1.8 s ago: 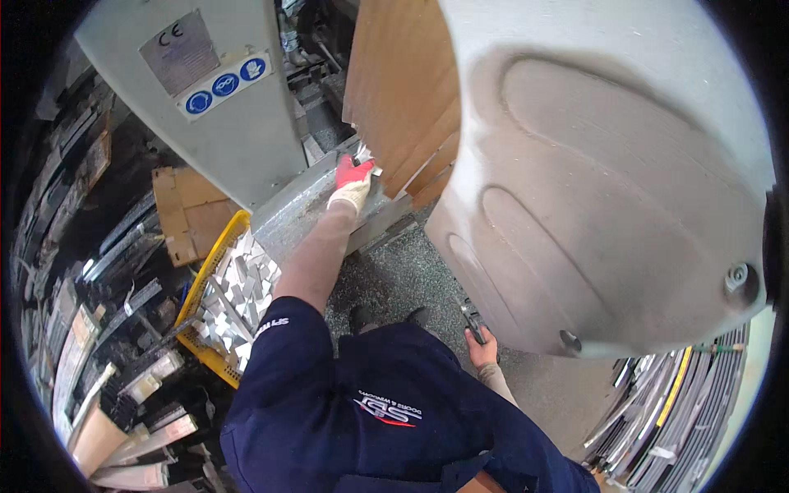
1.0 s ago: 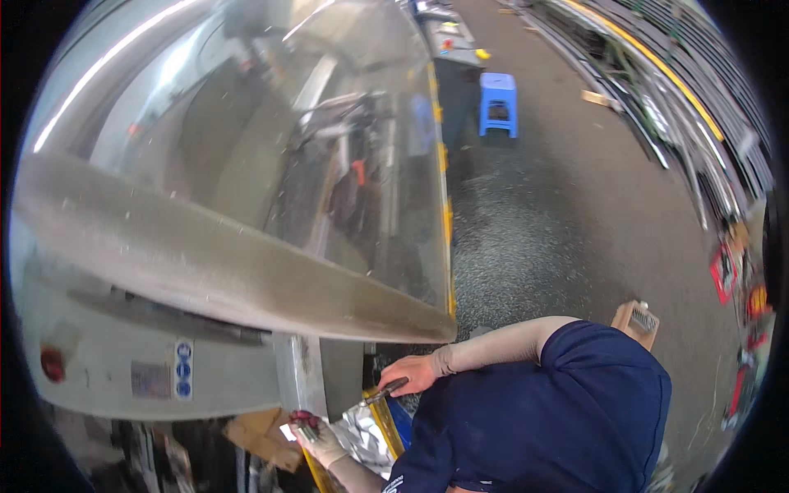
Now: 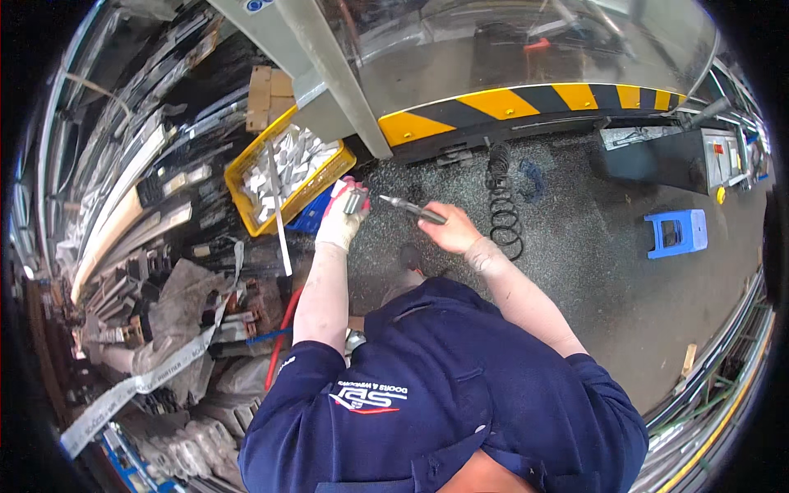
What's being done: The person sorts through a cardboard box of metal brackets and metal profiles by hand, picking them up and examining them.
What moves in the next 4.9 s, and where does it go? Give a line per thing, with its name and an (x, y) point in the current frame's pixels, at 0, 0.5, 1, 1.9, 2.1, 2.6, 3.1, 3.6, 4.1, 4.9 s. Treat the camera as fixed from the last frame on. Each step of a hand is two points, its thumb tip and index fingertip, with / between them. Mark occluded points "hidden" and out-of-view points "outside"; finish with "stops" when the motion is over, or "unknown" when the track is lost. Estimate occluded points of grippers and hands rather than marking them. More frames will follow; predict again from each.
metal pliers: (413, 208) (408, 235) (391, 220) (491, 95) (490, 93) hidden hidden hidden hidden hidden
aluminium corner bracket: (355, 202) (362, 230) (352, 224) (383, 249) (404, 264) (449, 285) (494, 414) (459, 440) (442, 418) (439, 424)
left hand: (348, 186)/(347, 182) (356, 215)/(354, 210) (344, 207)/(347, 206) (375, 233)/(374, 231) (396, 249)/(393, 248) (457, 298)/(444, 286) (478, 418)/(472, 416) (458, 444)/(456, 440) (436, 414)/(438, 414) (435, 428)/(434, 426)
right hand: (421, 226)/(424, 222) (422, 246)/(423, 238) (401, 234)/(403, 228) (495, 103)/(500, 104) (501, 95)/(508, 102) (499, 162)/(498, 163) (491, 416)/(486, 406) (460, 436)/(452, 433) (437, 399)/(436, 400) (431, 421)/(429, 420)

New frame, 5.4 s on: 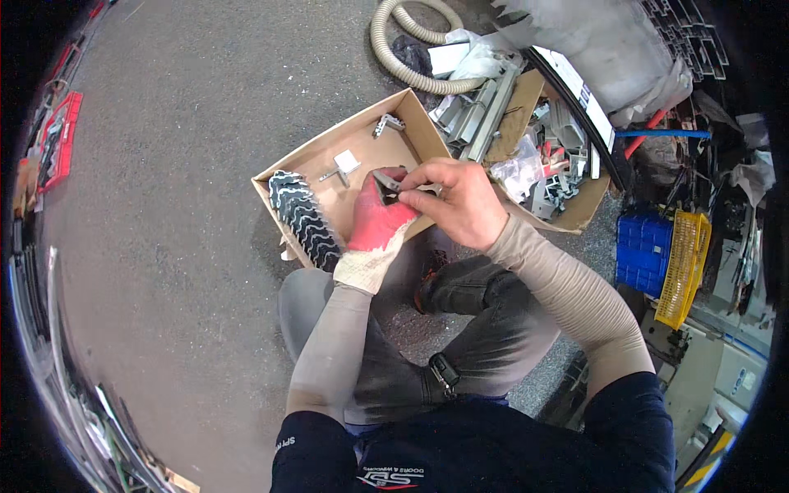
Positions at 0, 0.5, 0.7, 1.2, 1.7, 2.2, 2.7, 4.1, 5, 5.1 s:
aluminium corner bracket: (387, 185) (388, 185) (389, 185) (388, 187) (394, 194) (380, 193) (349, 211) (360, 193) (355, 189) (345, 196)
small clear plastic bag of screws: hidden hidden hidden hidden hidden hidden (407, 178) (384, 192) (393, 191) (391, 194)
left hand: (422, 197)/(403, 175) (423, 199)/(400, 178) (424, 200)/(402, 180) (422, 201)/(399, 183) (429, 208)/(403, 191) (407, 195)/(395, 185) (336, 187)/(344, 187) (381, 195)/(370, 188) (373, 192)/(364, 185) (369, 195)/(356, 189)
right hand: (410, 199)/(411, 188) (406, 199)/(409, 189) (407, 198)/(410, 190) (405, 199)/(409, 196) (407, 204)/(409, 200) (390, 181)/(393, 178) (422, 191)/(420, 187) (396, 197)/(390, 178) (405, 201)/(400, 182) (410, 198)/(400, 181)

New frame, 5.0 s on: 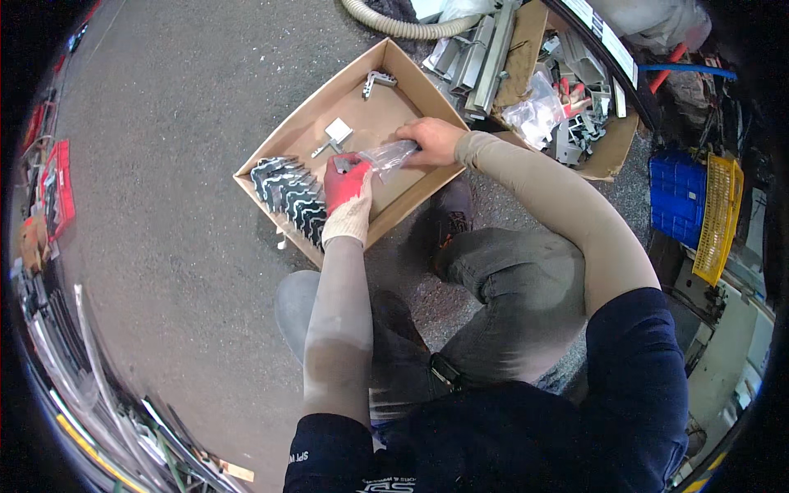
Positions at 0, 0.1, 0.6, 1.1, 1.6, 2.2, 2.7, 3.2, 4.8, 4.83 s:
aluminium corner bracket: (344, 163) (334, 173) (304, 187) (300, 192) (311, 185) (318, 219) (315, 217) (333, 165) (298, 164) (298, 165)
small clear plastic bag of screws: (388, 157) (388, 159) (389, 169) (389, 172) (403, 164) (382, 181) stops
left hand: (364, 163)/(353, 156) (360, 167)/(346, 163) (338, 200)/(327, 195) (329, 180)/(328, 179) (348, 202)/(334, 184) (296, 200)/(302, 194) (283, 204)/(304, 191) (297, 156)/(319, 134) (317, 140)/(295, 137) (318, 140)/(295, 137)
right hand: (404, 165)/(395, 144) (410, 160)/(396, 143) (412, 145)/(402, 145) (415, 143)/(404, 145) (422, 135)/(416, 130) (381, 174)/(382, 174) (358, 166)/(360, 167) (359, 163)/(352, 155) (371, 149)/(372, 144) (371, 149)/(372, 144)

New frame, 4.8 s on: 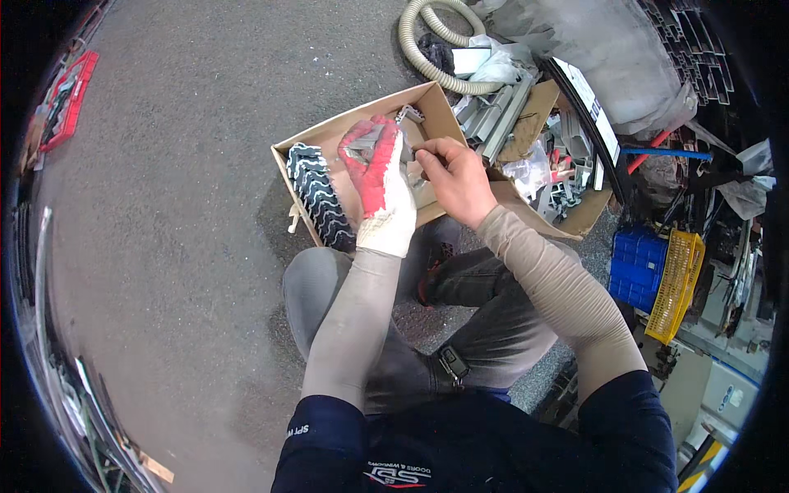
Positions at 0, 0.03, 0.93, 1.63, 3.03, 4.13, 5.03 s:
aluminium corner bracket: (362, 147) (362, 147) (360, 147) (369, 139) (374, 146) (353, 188) (394, 167)
left hand: (390, 132)/(364, 125) (392, 133)/(365, 125) (384, 133)/(358, 131) (398, 133)/(371, 123) (338, 135)/(360, 121) (325, 164)/(349, 160) (382, 142)/(396, 138)
right hand: (420, 156)/(418, 154) (420, 156)/(419, 154) (416, 158)/(416, 152) (421, 162)/(423, 157) (400, 157)/(403, 163) (379, 200)/(378, 199) (427, 163)/(425, 152)

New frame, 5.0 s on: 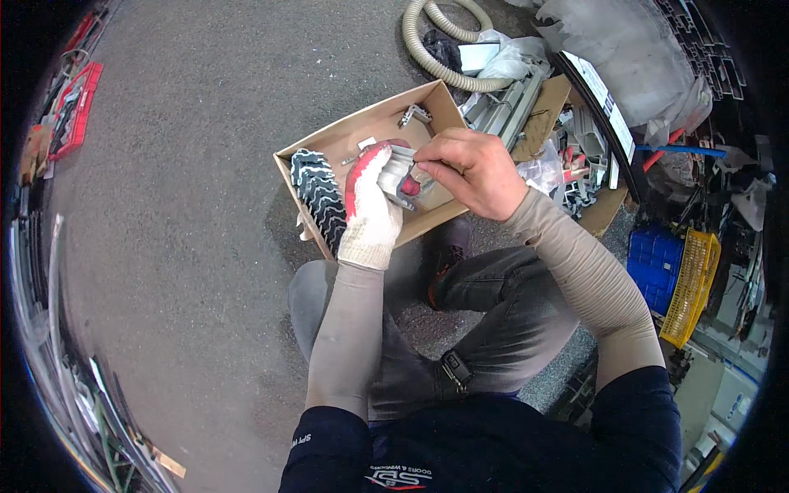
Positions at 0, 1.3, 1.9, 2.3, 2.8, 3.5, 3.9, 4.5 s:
aluminium corner bracket: (394, 175) (399, 186) (389, 185) (332, 192) (337, 213) (337, 208) (341, 203) (340, 182)
left hand: (381, 149)/(396, 145) (393, 157)/(404, 157) (378, 155)/(384, 152) (300, 174)/(313, 168) (307, 190)/(321, 186) (311, 186)/(320, 183) (316, 181)/(325, 179) (314, 166)/(329, 160)
right hand: (426, 171)/(424, 160) (425, 180)/(424, 177) (412, 167)/(407, 161) (404, 200)/(403, 199) (392, 209)/(394, 208) (392, 207)/(393, 204) (393, 204)/(395, 201) (375, 195)/(375, 184)

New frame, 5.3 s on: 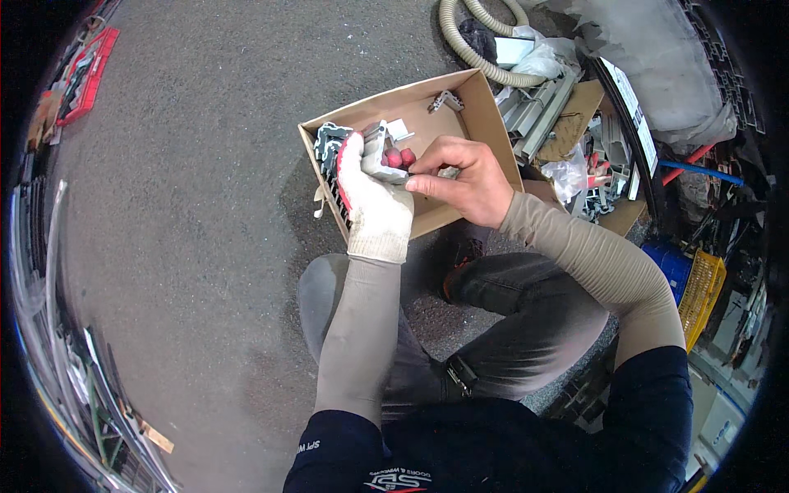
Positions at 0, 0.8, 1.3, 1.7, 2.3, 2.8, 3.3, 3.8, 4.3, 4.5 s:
aluminium corner bracket: (381, 160) (382, 165) (404, 165) (421, 169) (461, 125) (460, 104) stops
aluminium corner bracket: (398, 129) (398, 129) (398, 129) (398, 129) (398, 129) (398, 129) (398, 129) (413, 137) (388, 167) (385, 173)
left hand: (351, 136)/(370, 131) (347, 139)/(363, 129) (370, 138)/(385, 132) (378, 142)/(395, 139) (360, 144)/(366, 147) (369, 154)/(373, 153) (376, 148)/(380, 147) (374, 145)/(376, 148) (372, 151)/(376, 147) (364, 155)/(372, 149)
right hand: (413, 187)/(417, 175) (419, 189)/(417, 184) (420, 200)/(420, 195) (420, 205)/(420, 199) (432, 138)/(443, 142) (430, 117)/(438, 113) (425, 120)/(435, 121) (416, 141)/(412, 136) (435, 189)/(440, 184) (425, 195)/(424, 192)

